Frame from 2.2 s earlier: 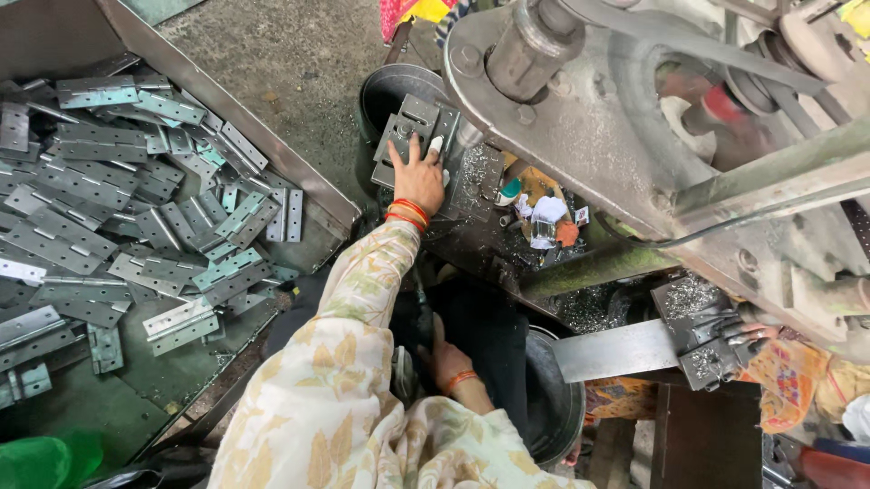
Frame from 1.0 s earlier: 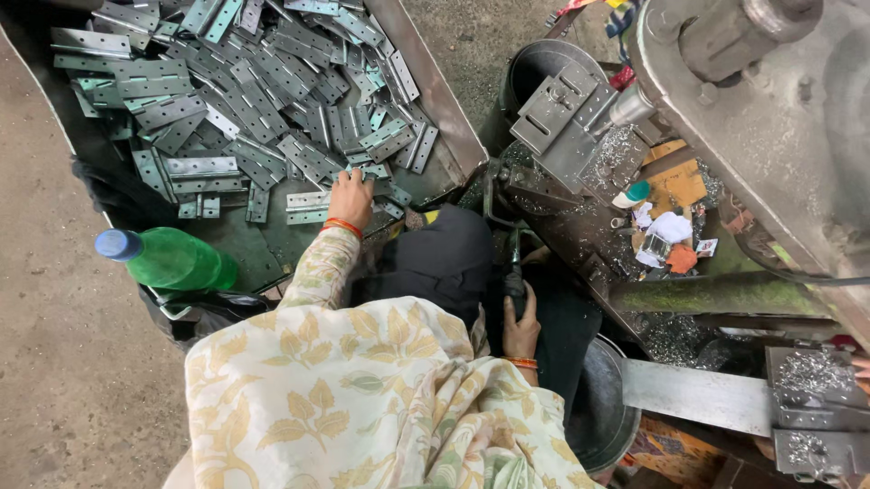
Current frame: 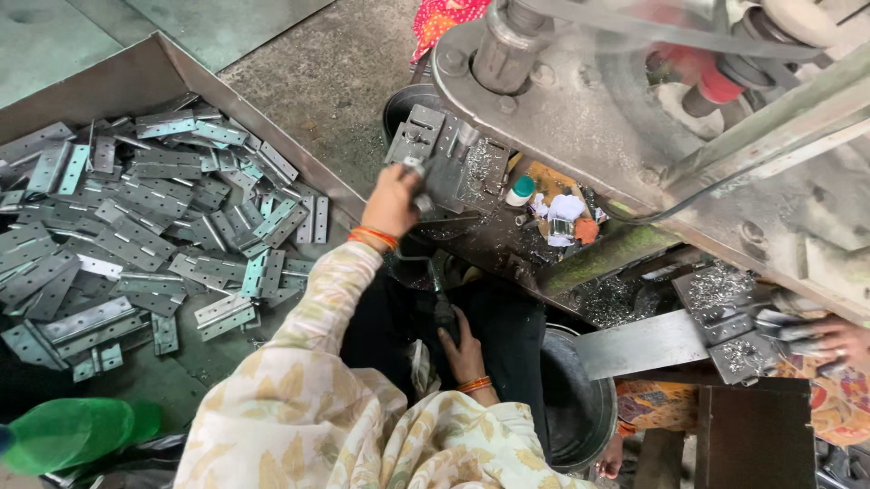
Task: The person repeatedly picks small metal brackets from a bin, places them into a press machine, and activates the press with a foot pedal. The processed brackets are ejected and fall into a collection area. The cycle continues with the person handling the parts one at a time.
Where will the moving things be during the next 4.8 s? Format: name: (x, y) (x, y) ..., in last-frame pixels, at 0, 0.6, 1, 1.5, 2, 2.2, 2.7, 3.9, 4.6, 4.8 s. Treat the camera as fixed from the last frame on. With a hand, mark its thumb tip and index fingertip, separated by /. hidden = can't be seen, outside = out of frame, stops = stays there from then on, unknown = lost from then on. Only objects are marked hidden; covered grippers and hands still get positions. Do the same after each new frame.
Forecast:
steel hinge: (415, 174) (449, 158) (443, 146) (446, 149) (445, 147) (446, 149) (448, 147) (439, 151) (439, 189) (458, 211)
metal lever with black grip: (443, 310) (440, 313) (433, 323) (435, 323) (439, 322) (436, 325) (437, 327) (437, 303) (449, 296) (449, 299)
left hand: (412, 208)/(420, 172) (440, 205)/(444, 198) (439, 197)/(444, 188) (443, 183)/(441, 177) (443, 177)/(442, 174) (443, 179)/(441, 175) (448, 175)/(448, 165) (437, 188)/(432, 183) (440, 207)/(439, 192) (448, 211)/(445, 199)
right hand: (440, 330)/(455, 305) (433, 339)/(455, 310) (427, 344)/(448, 317) (429, 344)/(450, 317) (434, 347)/(454, 316) (424, 348)/(446, 319) (429, 350)/(452, 319) (437, 332)/(454, 302) (462, 297)/(475, 277) (471, 246)/(489, 223)

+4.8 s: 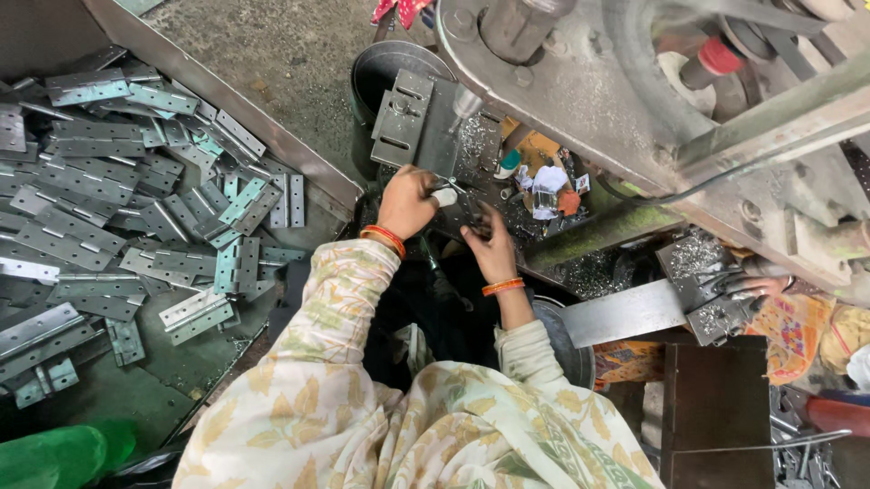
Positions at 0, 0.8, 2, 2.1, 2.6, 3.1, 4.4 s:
steel hinge: (458, 200) (431, 158) (438, 144) (437, 135) (437, 128) (441, 124) hidden
steel hinge: (237, 265) (237, 265) (237, 265) (237, 265) (237, 265) (237, 265) (220, 273)
metal lever with black grip: (443, 288) (443, 288) (429, 307) (421, 310) (419, 313) (429, 309) (445, 296)
left hand: (440, 195)/(436, 182) (426, 186)/(417, 174) (432, 167)/(427, 163) (430, 165)/(426, 160) (429, 157)/(427, 151) (438, 156)/(432, 145) (206, 274)/(178, 254)
right hand: (463, 229)/(480, 203) (440, 254)/(447, 218) (429, 338)/(447, 304) (418, 336)/(438, 304) (418, 335)/(436, 306) (423, 333)/(442, 302) (444, 313)/(457, 288)

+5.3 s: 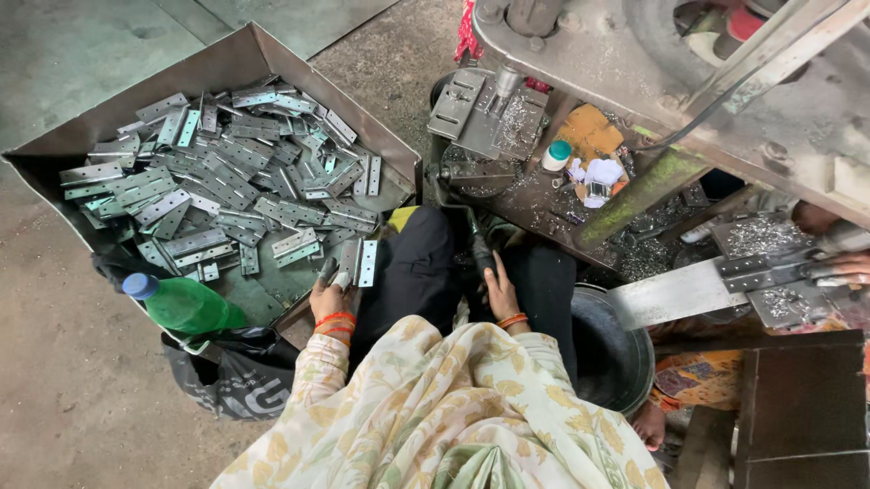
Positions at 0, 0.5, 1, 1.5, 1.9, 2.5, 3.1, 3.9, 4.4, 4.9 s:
steel hinge: (357, 262) (414, 233) (470, 141) (478, 132) (478, 125) (480, 123) (477, 119) (478, 118) (476, 114) (479, 120)
metal lever with black grip: (483, 255) (484, 256) (479, 263) (474, 252) (469, 250) (470, 248) (471, 243) (476, 239) (466, 270) (477, 241)
left hand: (340, 284)/(330, 260) (395, 250)/(391, 228) (459, 157)/(449, 135) (465, 158)/(463, 154) (471, 149)/(466, 151) (477, 149)/(470, 146) (478, 151)/(468, 149) (477, 154)/(468, 149) stops
right hand: (487, 267)/(494, 248) (490, 274)/(498, 253) (481, 276)/(490, 257) (475, 269)/(488, 249) (469, 270)/(485, 248) (466, 269)/(487, 244) (467, 264)/(488, 241) (473, 256)/(492, 238) (462, 292)/(484, 272) (475, 255)/(495, 235)

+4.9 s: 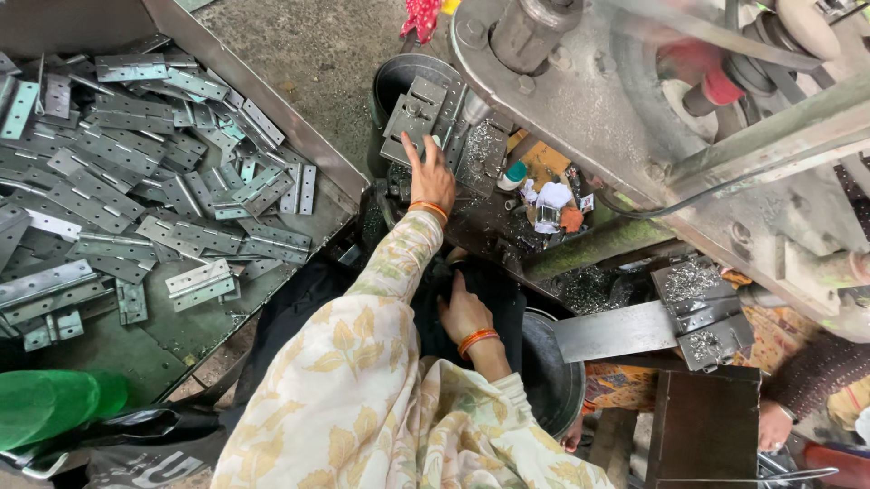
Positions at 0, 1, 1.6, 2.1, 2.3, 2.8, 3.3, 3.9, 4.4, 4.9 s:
steel hinge: (450, 139) (448, 132) (448, 131) (448, 139) (449, 132) (450, 131) (452, 121) (450, 129) (442, 156) (439, 173)
metal lever with black grip: (442, 277) (423, 301) (427, 295) (435, 287) (422, 301) (438, 290) (433, 294) (419, 311) (437, 288) (435, 292)
left hand: (445, 181)/(434, 174) (447, 170)/(435, 163) (434, 154)/(431, 149) (438, 167)/(433, 163) (439, 164)/(434, 156) (441, 165)/(432, 158) (440, 155)/(436, 143) (441, 152)/(436, 146) (431, 194)/(423, 185) (425, 196)/(426, 184)
right hand: (441, 297)/(462, 269) (420, 321)/(443, 294) (422, 319)/(447, 290) (433, 312)/(456, 291) (418, 324)/(441, 299) (435, 316)/(457, 292) (429, 319)/(452, 300) (413, 330)/(432, 323) (432, 311)/(449, 309) (435, 307)/(451, 304)

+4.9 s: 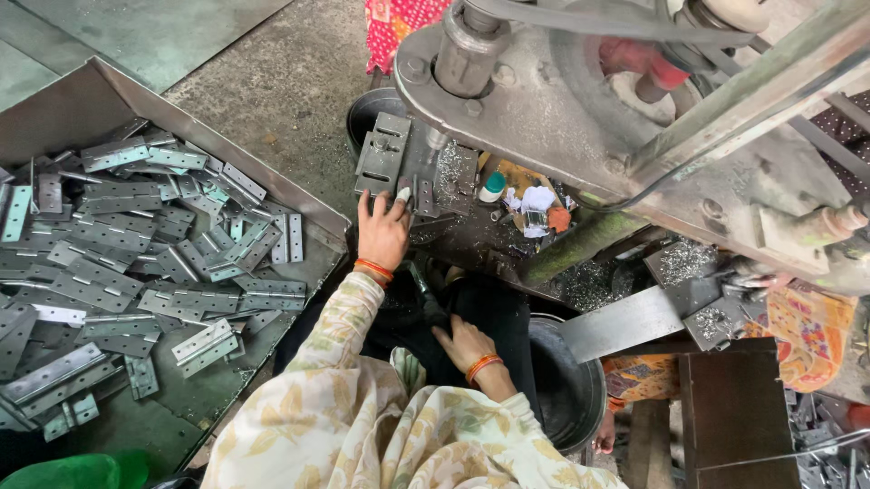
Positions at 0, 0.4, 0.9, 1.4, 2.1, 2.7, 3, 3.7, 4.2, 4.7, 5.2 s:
steel hinge: (416, 197) (427, 202) (419, 185) (416, 170) (422, 158) (421, 154) (424, 143) hidden hidden hidden hidden
steel hinge: (273, 295) (273, 295) (273, 295) (273, 295) (273, 295) (273, 295) (273, 295) (273, 295) (272, 276) (383, 178) (408, 182)
left hand: (406, 221)/(406, 209) (403, 211)/(404, 205) (412, 215)/(410, 193) (411, 198)/(407, 193) (414, 184)/(410, 181) (414, 180)/(410, 173) (417, 170)/(414, 166) (330, 271)/(327, 253) (285, 281)/(287, 265) (405, 210)/(393, 183) (405, 209)/(398, 200)
right hand: (435, 326)/(452, 320) (451, 226)/(455, 214) (435, 228)/(432, 204) (425, 339)/(443, 305) (422, 346)/(441, 312) (429, 340)/(445, 306) (422, 348)/(438, 311) (431, 321)/(442, 297) (433, 326)/(444, 300) stops

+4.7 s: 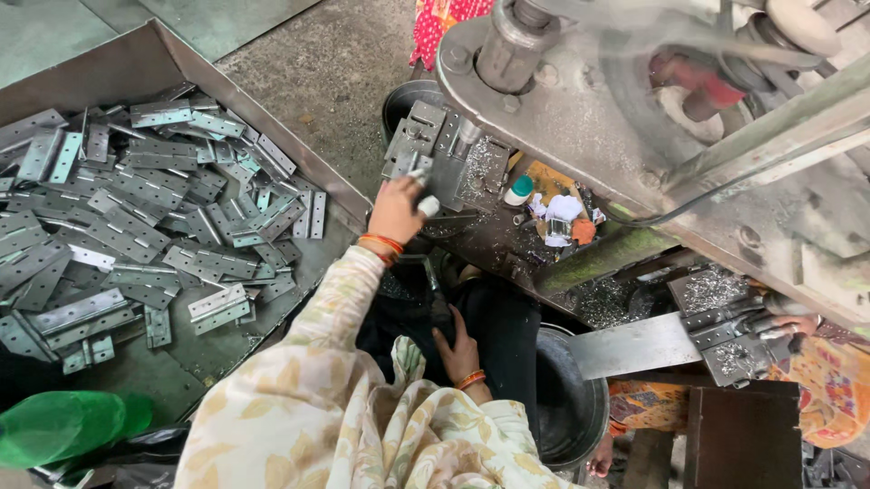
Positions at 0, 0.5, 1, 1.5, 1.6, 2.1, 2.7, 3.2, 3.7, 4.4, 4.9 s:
steel hinge: (412, 174) (435, 181) (429, 159) (428, 152) (429, 153) (432, 149) (435, 144) (437, 133) (440, 133) (432, 184) (435, 204)
left hand: (428, 210)/(419, 182) (427, 209)/(422, 199) (434, 190)/(429, 187) (436, 195)/(432, 193) (437, 195)/(433, 193) (438, 187)/(438, 181) (440, 176)/(439, 171) (440, 169)/(439, 164) (445, 163)/(444, 155) (418, 219)/(422, 205) (428, 208)/(420, 200)
right hand: (433, 329)/(451, 305) (434, 331)/(453, 307) (428, 330)/(450, 305) (439, 317)/(460, 292) (437, 324)/(458, 299) (441, 337)/(460, 308) (443, 337)/(463, 309) (438, 333)/(458, 303) (429, 343)/(450, 317) (438, 333)/(459, 304) (466, 263)/(474, 249)

